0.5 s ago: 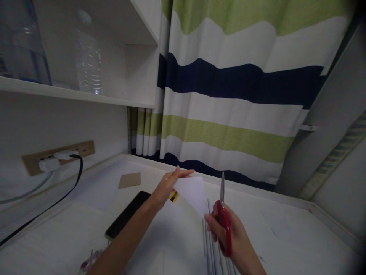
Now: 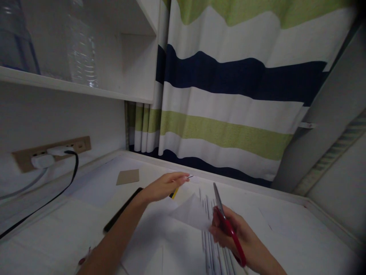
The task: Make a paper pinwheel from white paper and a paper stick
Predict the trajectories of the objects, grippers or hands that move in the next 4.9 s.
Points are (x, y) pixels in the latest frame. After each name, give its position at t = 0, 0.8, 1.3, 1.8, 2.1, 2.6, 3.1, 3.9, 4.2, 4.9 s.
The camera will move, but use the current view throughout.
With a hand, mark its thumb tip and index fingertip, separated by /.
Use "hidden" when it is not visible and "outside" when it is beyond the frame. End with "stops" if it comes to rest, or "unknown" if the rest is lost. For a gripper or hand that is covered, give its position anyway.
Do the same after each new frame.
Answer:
white paper square: (193, 213) (183, 187) (210, 194) (214, 196) (211, 198) (219, 202) (220, 220) (215, 210) (208, 224) (212, 224)
red-handled scissors: (224, 219) (222, 201) (240, 206) (243, 209) (245, 207) (247, 209) (252, 219) (237, 211) (227, 216) (250, 219)
left hand: (187, 179)/(190, 178) (181, 183)/(178, 190) (209, 192)/(213, 192) (208, 190)/(213, 192) (209, 189)/(208, 186) (208, 190)/(211, 187) (203, 191)/(210, 201) (208, 205)/(207, 206) (215, 212)/(217, 211) (212, 212)/(208, 216)
right hand: (209, 226)/(217, 230) (212, 206)/(218, 208) (219, 202)/(224, 202) (224, 203)/(229, 202) (222, 203)/(228, 200) (226, 204)/(229, 201) (226, 213)/(232, 214) (220, 208)/(221, 200) (214, 220)/(220, 221) (227, 215)/(234, 215)

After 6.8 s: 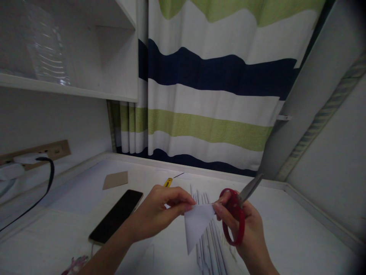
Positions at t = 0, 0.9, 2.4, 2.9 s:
white paper square: (197, 222) (197, 211) (195, 201) (193, 201)
red-handled scissors: (237, 206) (237, 204) (233, 202) (226, 200)
left hand: (191, 207)/(195, 208) (191, 196)/(191, 201) (191, 187)/(189, 200) (190, 189)/(182, 203)
right hand: (213, 204)/(220, 204) (215, 200)/(223, 202) (212, 199)/(219, 201) (208, 198)/(216, 203)

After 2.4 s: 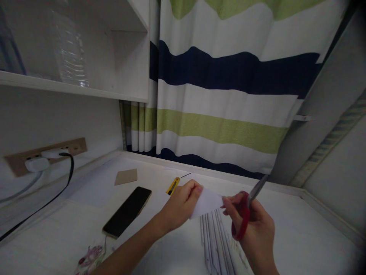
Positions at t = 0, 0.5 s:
red-handled scissors: (247, 205) (240, 203)
left hand: (202, 187)/(200, 200) (201, 189)/(193, 203)

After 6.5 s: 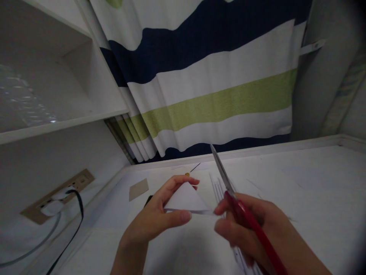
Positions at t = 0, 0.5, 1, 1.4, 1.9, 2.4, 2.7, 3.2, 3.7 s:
white paper square: (187, 200) (189, 195) (192, 201) (187, 196) (178, 189) (186, 193) (182, 195) (192, 194) (193, 202)
red-handled scissors: (236, 203) (230, 196) (229, 194) (226, 193) (213, 205) (206, 214) (213, 206) (228, 185) (228, 185)
left hand: (191, 216)/(194, 184) (179, 182)/(195, 181) (192, 200)/(193, 175) (188, 193)/(188, 185) (182, 188)/(187, 177) (188, 189)/(191, 179) (188, 187)/(191, 182) (191, 187)/(190, 183) (192, 193)/(192, 194)
right hand: (210, 230)/(210, 222) (209, 205)/(214, 209) (209, 206)/(215, 208) (210, 202)/(216, 202) (226, 209)/(216, 207) (223, 213)/(210, 214) (224, 211)/(216, 212) (212, 194)/(216, 193) (211, 194)/(221, 199)

